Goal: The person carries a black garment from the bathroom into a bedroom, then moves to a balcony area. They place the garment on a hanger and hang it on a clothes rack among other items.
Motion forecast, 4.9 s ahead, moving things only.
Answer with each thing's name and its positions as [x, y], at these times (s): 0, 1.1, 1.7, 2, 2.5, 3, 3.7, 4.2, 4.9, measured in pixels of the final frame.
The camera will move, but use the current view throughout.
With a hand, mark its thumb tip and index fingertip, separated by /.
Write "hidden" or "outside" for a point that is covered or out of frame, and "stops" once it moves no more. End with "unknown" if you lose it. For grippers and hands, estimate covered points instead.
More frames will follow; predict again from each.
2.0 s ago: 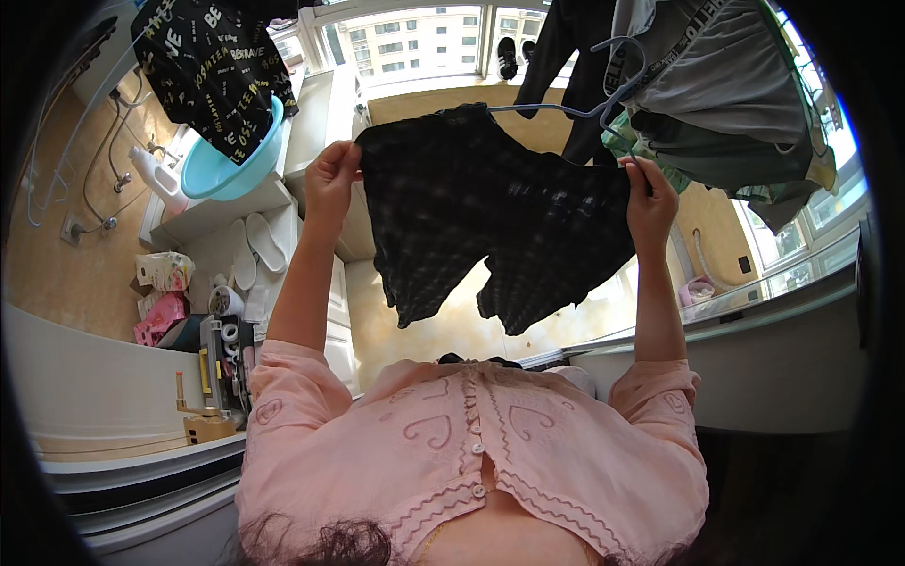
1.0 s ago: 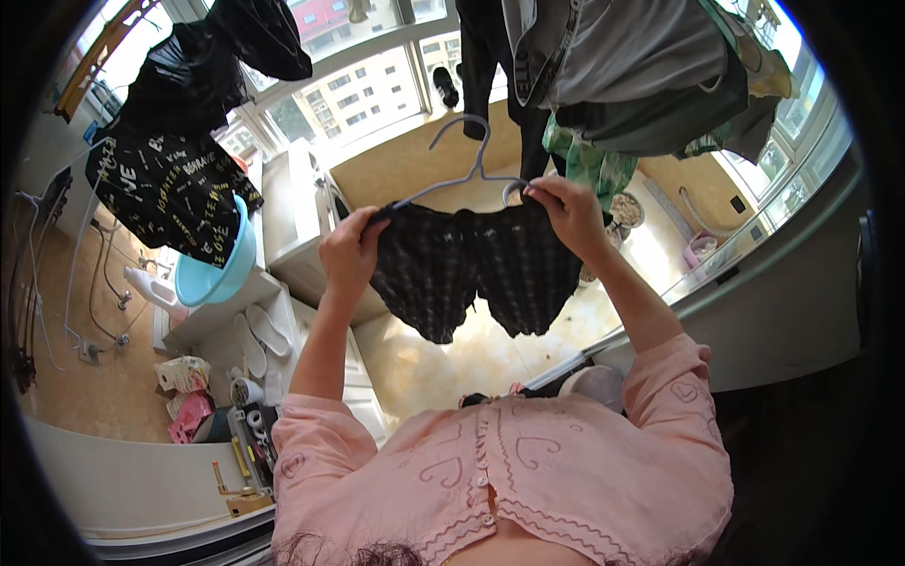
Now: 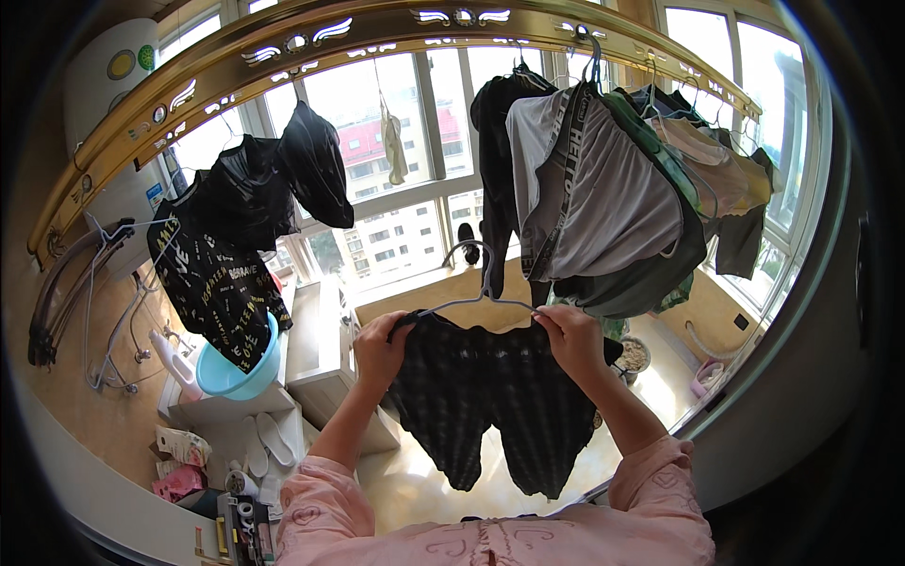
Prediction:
black plaid pants: [488, 389] [431, 335] [402, 305] [417, 318] [412, 296] [391, 328] [427, 384] [437, 430] [427, 406]
blue-gray wire hanger: [485, 294] [318, 158] [270, 145] [287, 153] hidden hidden hidden hidden hidden
left hand: [407, 325]/[402, 316] [385, 295]/[360, 253] [386, 294]/[369, 250] [337, 281]/[316, 259] [299, 279]/[312, 279] [286, 366]/[292, 361] [301, 480]/[311, 470] [299, 486]/[314, 476] [340, 505]/[333, 493]
right hand: [540, 317]/[543, 312] [449, 250]/[406, 204] [380, 190]/[355, 155] [445, 171]/[463, 132] [511, 321]/[537, 294] [510, 312]/[548, 281] [425, 453]/[426, 438] [462, 451]/[465, 438] [466, 499]/[469, 461]

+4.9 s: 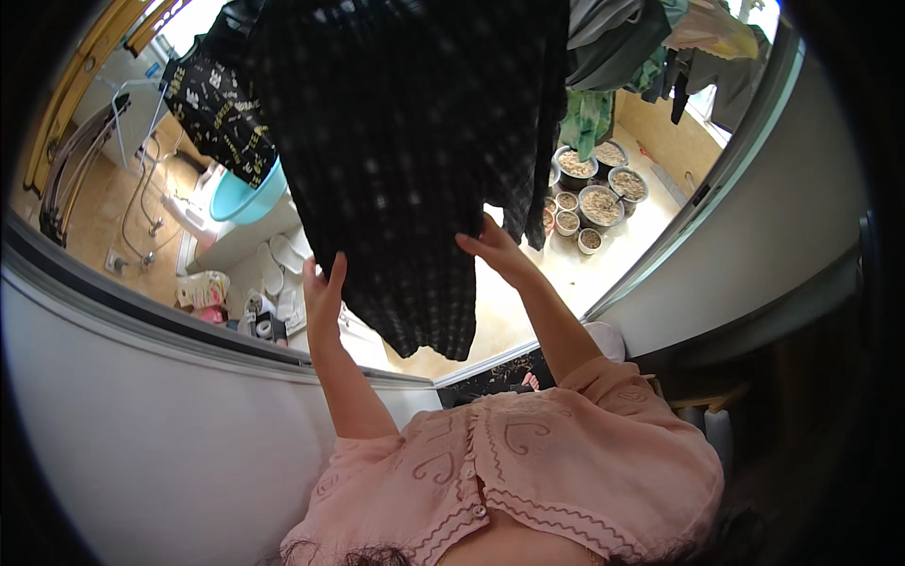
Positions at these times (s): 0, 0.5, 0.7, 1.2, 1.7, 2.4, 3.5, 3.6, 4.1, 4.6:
black plaid pants: [417, 141] [400, 106] [408, 138] [403, 135] [405, 179] [398, 172] [395, 106] [386, 127] stops
left hand: [342, 250]/[336, 251] [350, 263]/[357, 250] [288, 274]/[302, 263] [302, 267]/[312, 258] [343, 269]/[357, 270] [349, 249]/[367, 257] [366, 266]/[379, 272] [319, 279]/[341, 274] stops
right hand: [460, 236]/[461, 206] [400, 267]/[406, 268] [444, 229]/[452, 240] [449, 216]/[459, 229] [456, 253]/[458, 255] [404, 251]/[415, 255] [409, 261]/[415, 263] [455, 224]/[460, 229] [455, 227]/[461, 231] [453, 227]/[461, 237]

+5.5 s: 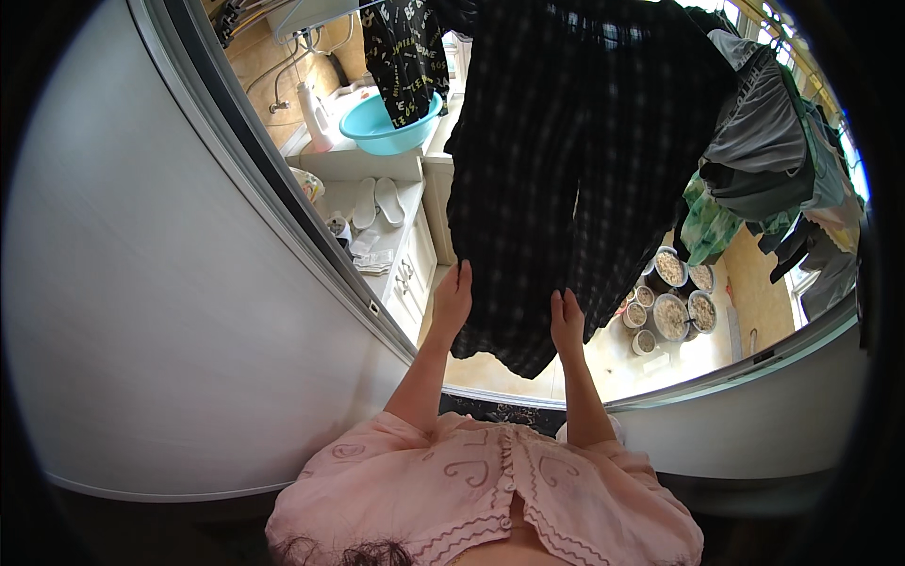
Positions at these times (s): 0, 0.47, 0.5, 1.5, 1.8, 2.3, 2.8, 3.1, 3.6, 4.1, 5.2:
black plaid pants: [566, 156] [573, 154] [573, 148] [570, 140] [576, 133] [573, 135] [559, 165] [548, 196] [524, 234] stops
left hand: [467, 262]/[468, 270] [466, 253]/[469, 266] [476, 254]/[477, 265] [463, 269]/[466, 269] [498, 266]/[501, 284] [494, 262]/[496, 277] [477, 281]/[471, 283] [465, 290]/[465, 285] [489, 280]/[495, 299] [489, 277]/[492, 292] [490, 283]/[492, 301]
right hand: [555, 292]/[555, 300] [563, 279]/[562, 285] [559, 278]/[558, 283] [547, 305]/[550, 311] [509, 285]/[509, 281] [518, 278]/[517, 281] [534, 307]/[553, 287] [541, 306]/[544, 307] [504, 299]/[507, 301] [509, 286]/[514, 288] [508, 304]/[512, 307]

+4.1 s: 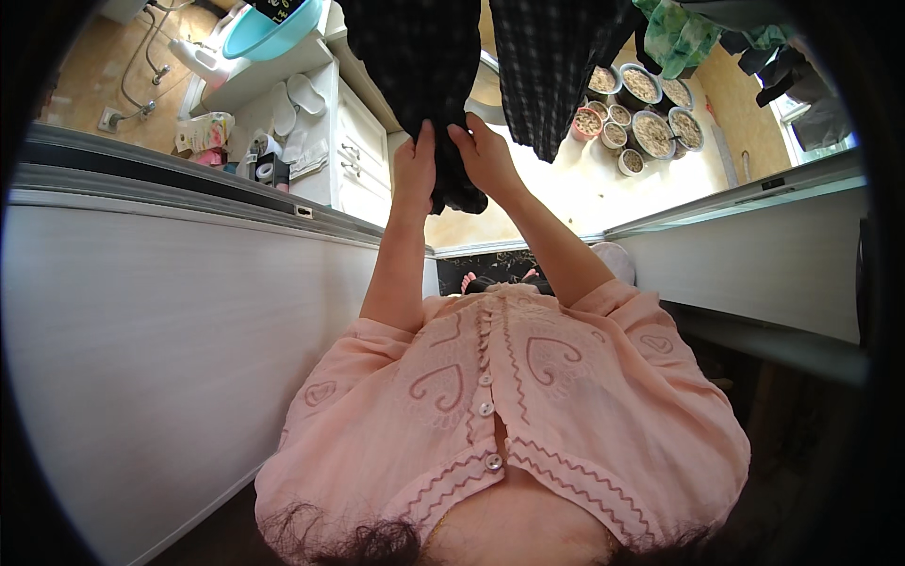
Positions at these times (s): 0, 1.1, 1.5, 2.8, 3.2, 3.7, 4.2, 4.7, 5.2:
black plaid pants: [450, 59] [455, 61] [464, 73] [462, 68] [474, 83] [475, 90] [462, 88] [481, 91] [477, 89]
left hand: [427, 127]/[438, 142] [432, 132]/[444, 152] [406, 131]/[417, 144] [446, 145]/[460, 159] [437, 138]/[453, 153] [423, 160]/[430, 166] [428, 143]/[445, 138] [416, 158]/[413, 182] [407, 135]/[420, 160]
right hand: [453, 129]/[462, 129] [460, 150]/[467, 151] [499, 120]/[505, 123] [454, 146]/[467, 132] [484, 129]/[497, 124] [522, 138]/[528, 134] [524, 161]/[496, 180] [534, 144]/[534, 150] [527, 133]/[530, 142]

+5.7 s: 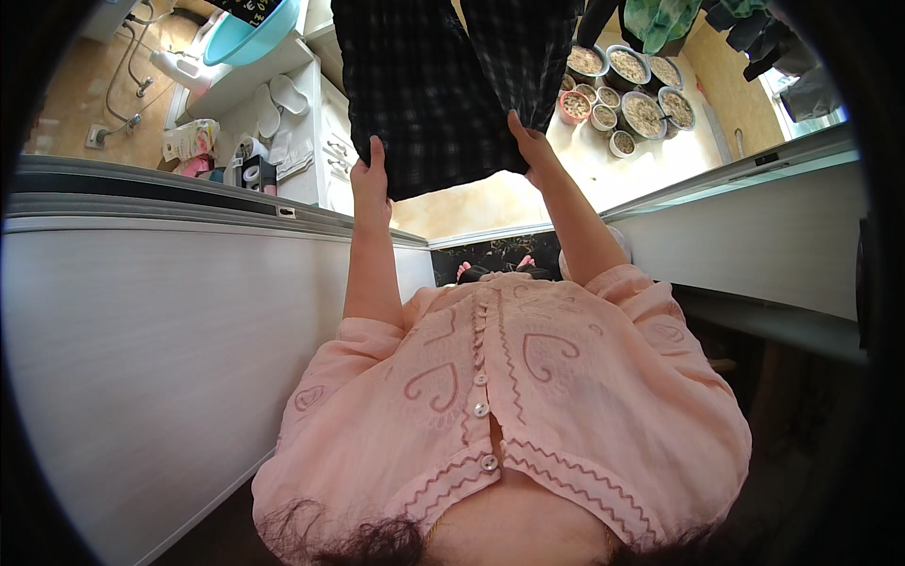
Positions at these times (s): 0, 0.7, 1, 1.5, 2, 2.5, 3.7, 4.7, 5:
black plaid pants: [445, 82] [453, 80] [451, 74] [450, 16] outside outside outside outside outside
left hand: [376, 142]/[386, 145] [411, 168]/[423, 163] [364, 152]/[371, 160] [365, 150]/[366, 159] [422, 139]/[402, 133] outside outside/[431, 6] [513, 46]/[506, 44] [450, 33]/[450, 34]
right hand: [511, 117]/[504, 131] [501, 127]/[502, 126] [513, 117]/[513, 125] [506, 124]/[509, 131] [553, 6]/outside [572, 8]/outside [586, 4]/[593, 12] [572, 39]/[544, 37] [620, 43]/[611, 42]

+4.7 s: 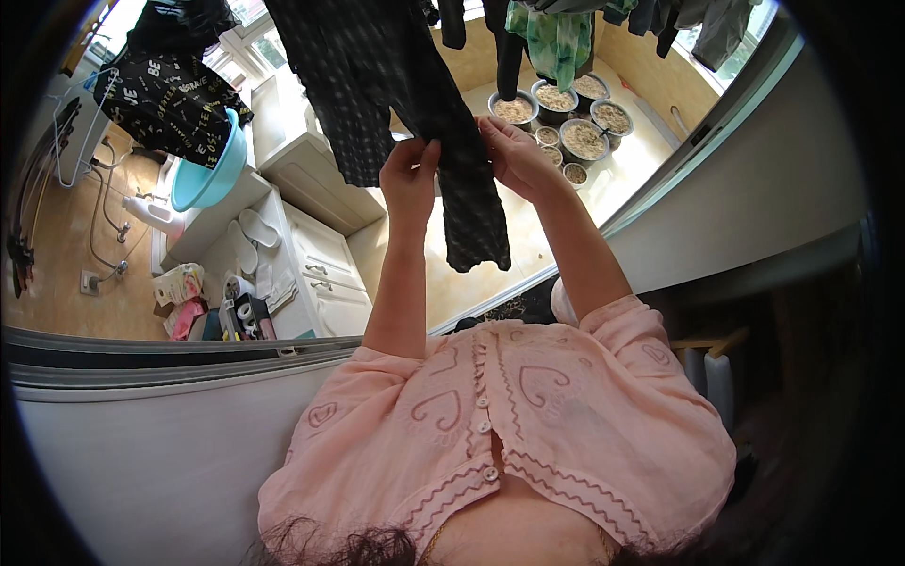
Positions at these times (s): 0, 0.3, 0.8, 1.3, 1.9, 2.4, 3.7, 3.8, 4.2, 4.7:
black plaid pants: [396, 85] [389, 107] [396, 107] [383, 95] [391, 80] [406, 85] [405, 74] [390, 74] [393, 87] [403, 113]
left hand: [435, 145]/[428, 144] [378, 151]/[379, 151] [399, 158]/[403, 154] [414, 150]/[419, 145] [421, 147]/[427, 143] [384, 136]/[376, 129] [352, 144]/[365, 146] [370, 157]/[376, 157] [385, 197]/[387, 195] [374, 180]/[394, 181]
right hand: [482, 120]/[458, 126] [527, 100]/[519, 102] [439, 150]/[439, 143] [448, 168]/[455, 107] [501, 128]/[493, 127] [496, 111]/[484, 108] [487, 96]/[504, 86] [482, 118]/[503, 93] [506, 134]/[509, 133] [500, 147]/[504, 147]

